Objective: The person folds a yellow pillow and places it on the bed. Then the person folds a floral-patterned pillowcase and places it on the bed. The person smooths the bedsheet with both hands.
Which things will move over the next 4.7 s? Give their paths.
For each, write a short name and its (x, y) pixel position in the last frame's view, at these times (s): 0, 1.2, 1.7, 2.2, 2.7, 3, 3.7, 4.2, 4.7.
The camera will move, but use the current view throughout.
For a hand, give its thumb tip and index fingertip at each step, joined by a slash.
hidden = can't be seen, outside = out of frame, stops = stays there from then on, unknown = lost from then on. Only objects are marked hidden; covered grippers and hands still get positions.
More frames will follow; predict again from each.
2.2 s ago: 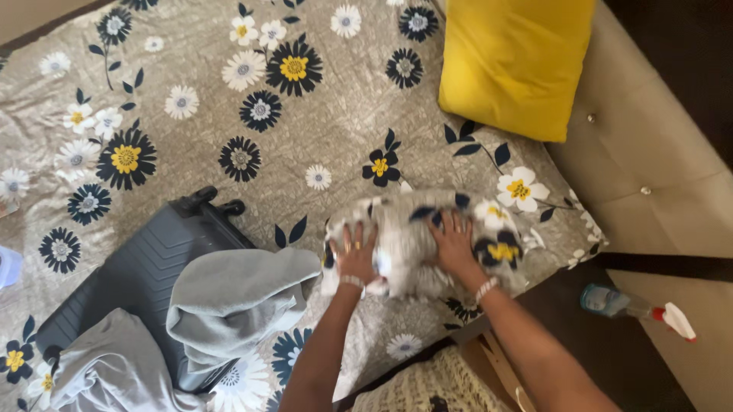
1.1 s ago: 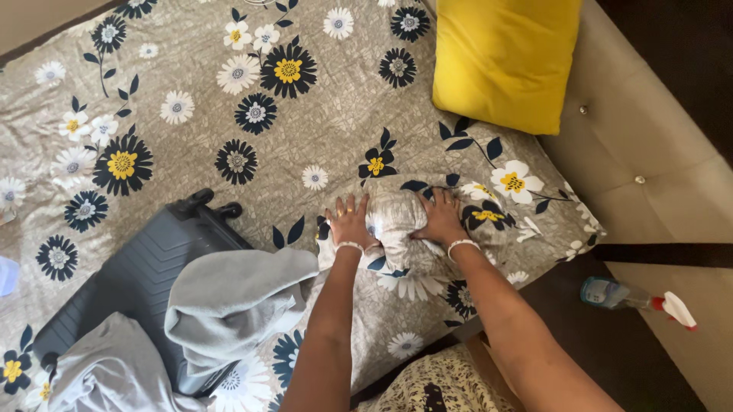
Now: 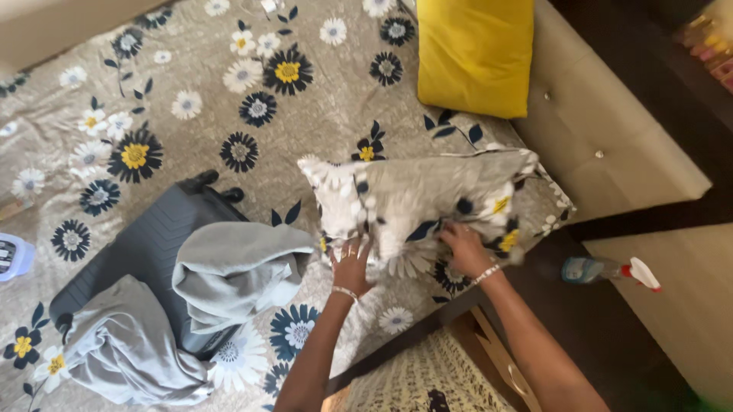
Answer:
floral-patterned pillow: (415, 206) (402, 201) (403, 206) (408, 225) (418, 220) (406, 205) (388, 211) (388, 180) (374, 167)
left hand: (374, 277)/(368, 247) (384, 223)/(370, 179) (385, 225)/(372, 183) (388, 262)/(380, 229) (396, 287)/(387, 257) (398, 287)/(384, 255) (390, 247)/(346, 207) (384, 219)/(388, 159) (367, 190)/(377, 168)
right hand: (451, 254)/(438, 236) (406, 208)/(403, 172) (408, 211)/(405, 178) (430, 254)/(434, 225) (469, 236)/(479, 225) (451, 188)/(463, 166) (430, 227)/(423, 182) (415, 206)/(406, 146) (397, 191)/(397, 145)

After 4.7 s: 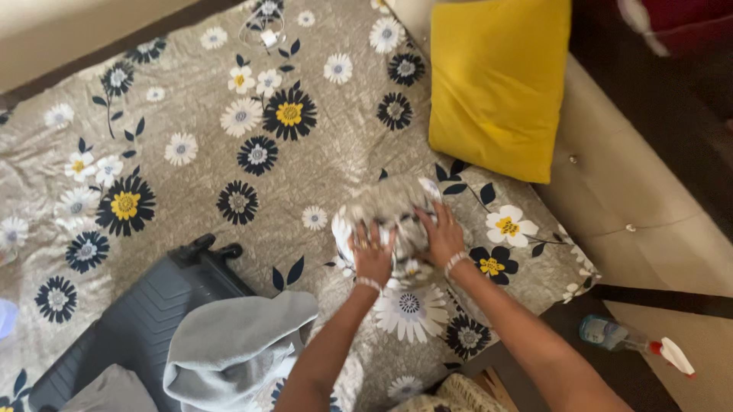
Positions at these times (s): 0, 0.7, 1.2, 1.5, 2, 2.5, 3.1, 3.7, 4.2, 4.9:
floral-patterned pillow: (392, 227) (384, 226) (402, 297) (435, 300) (414, 301) (407, 297) (398, 269) (397, 277) (402, 299) (517, 350)
left hand: (383, 249)/(395, 227) (363, 238)/(368, 213) (372, 328)/(362, 307) (382, 272)/(371, 259) (405, 393)/(412, 358) (382, 286)/(359, 239) (395, 290)/(377, 237) (359, 237)/(347, 232) (364, 308)/(355, 287) (401, 403)/(360, 342)
right hand: (416, 255)/(417, 208) (397, 238)/(397, 196) (446, 321)/(427, 291) (476, 242)/(480, 216) (482, 357)/(468, 337) (421, 275)/(417, 243) (405, 275)/(395, 236) (426, 210)/(430, 206) (449, 276)/(450, 261) (609, 343)/(632, 298)

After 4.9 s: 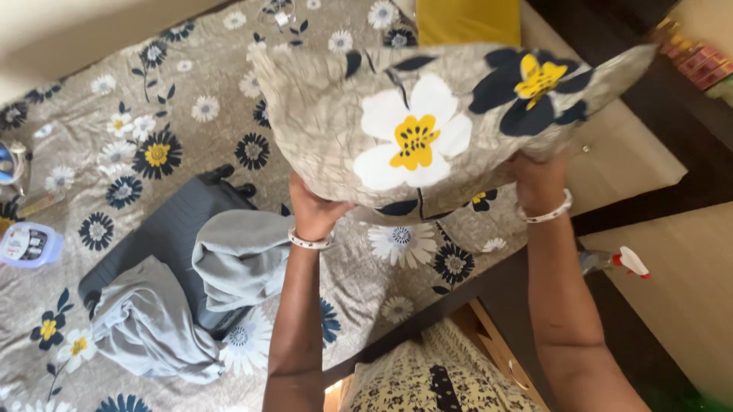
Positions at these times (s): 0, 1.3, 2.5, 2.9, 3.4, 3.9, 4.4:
floral-patterned pillow: (429, 128) (390, 204) (383, 248) (375, 244) (364, 180) (374, 207) (370, 182)
left hand: (361, 199)/(332, 157) (386, 228)/(379, 181) (361, 284)/(365, 255) (359, 286)/(328, 266) (349, 286)/(325, 269) (381, 253)/(355, 216) (403, 258)/(379, 215)
right hand: (510, 163)/(520, 124) (394, 221)/(389, 171) (394, 274)/(383, 250) (404, 223)/(406, 203) (415, 206)/(406, 199) (418, 232)/(407, 205) (403, 246)/(385, 207)

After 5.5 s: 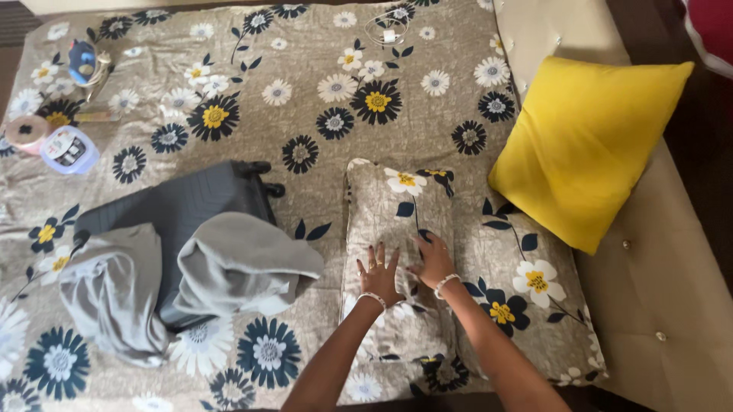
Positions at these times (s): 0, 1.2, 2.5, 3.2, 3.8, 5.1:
floral-patterned pillow: (396, 259) (393, 242) (398, 255) (408, 238) (405, 251) (425, 300)
left hand: (404, 301)/(396, 249) (408, 282)/(394, 245) (375, 280)/(374, 223) (380, 255)/(393, 202) (374, 273)/(387, 220) (395, 306)/(395, 257)
right hand: (409, 270)/(414, 238) (400, 269)/(413, 240) (448, 295)/(457, 251) (421, 266)/(433, 220) (413, 283)/(423, 241) (482, 331)/(480, 307)

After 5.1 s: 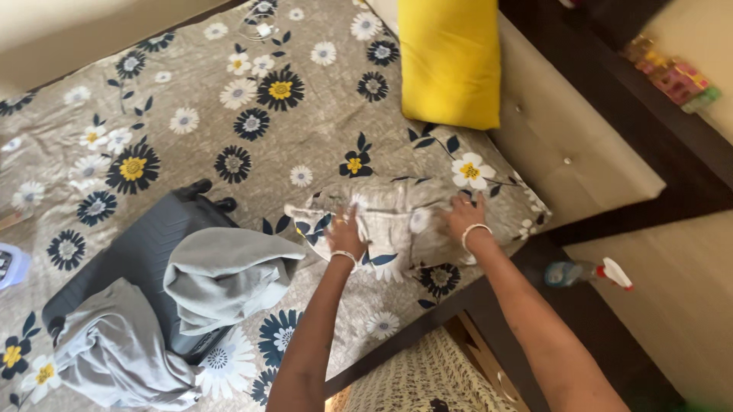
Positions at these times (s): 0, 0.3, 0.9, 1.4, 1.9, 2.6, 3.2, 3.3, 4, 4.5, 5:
floral-patterned pillow: (392, 223) (386, 224) (385, 222) (380, 246) (383, 219) (391, 191) (392, 209) (388, 205) (388, 202) (385, 232) (383, 234)
left hand: (372, 242)/(354, 203) (400, 261)/(396, 214) (376, 241)/(388, 219) (375, 273)/(383, 258) (362, 237)/(364, 212) (361, 186)/(364, 176) (369, 207)/(366, 174) (374, 205)/(371, 167) (379, 214)/(368, 177) (382, 259)/(370, 226) (368, 259)/(370, 246)
right hand: (443, 224)/(434, 207) (442, 237)/(443, 204) (424, 245)/(418, 215) (428, 294)/(422, 264) (425, 244)/(420, 214) (470, 190)/(477, 158) (436, 197)/(436, 172) (415, 198)/(419, 161) (403, 211)/(404, 173) (408, 254)/(407, 221) (409, 269)/(406, 240)

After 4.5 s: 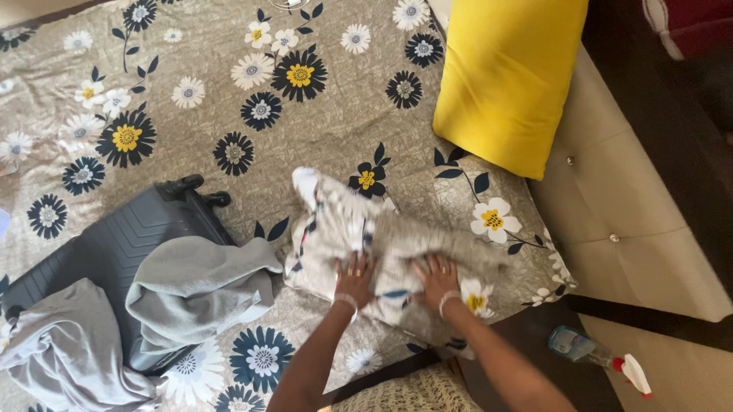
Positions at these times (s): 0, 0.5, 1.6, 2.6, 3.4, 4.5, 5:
floral-patterned pillow: (389, 265) (386, 271) (400, 308) (411, 253) (398, 232) (409, 255) (404, 255)
left hand: (380, 297)/(374, 257) (364, 297)/(369, 283) (365, 286)/(367, 262) (368, 281)/(374, 243) (363, 254)/(368, 223) (349, 341)/(333, 323) (371, 256)/(353, 228)
right hand: (409, 300)/(415, 261) (407, 319)/(410, 285) (454, 339)/(455, 312) (446, 275)/(444, 230) (432, 240)/(432, 206) (448, 314)/(422, 302) (408, 241)/(418, 213)

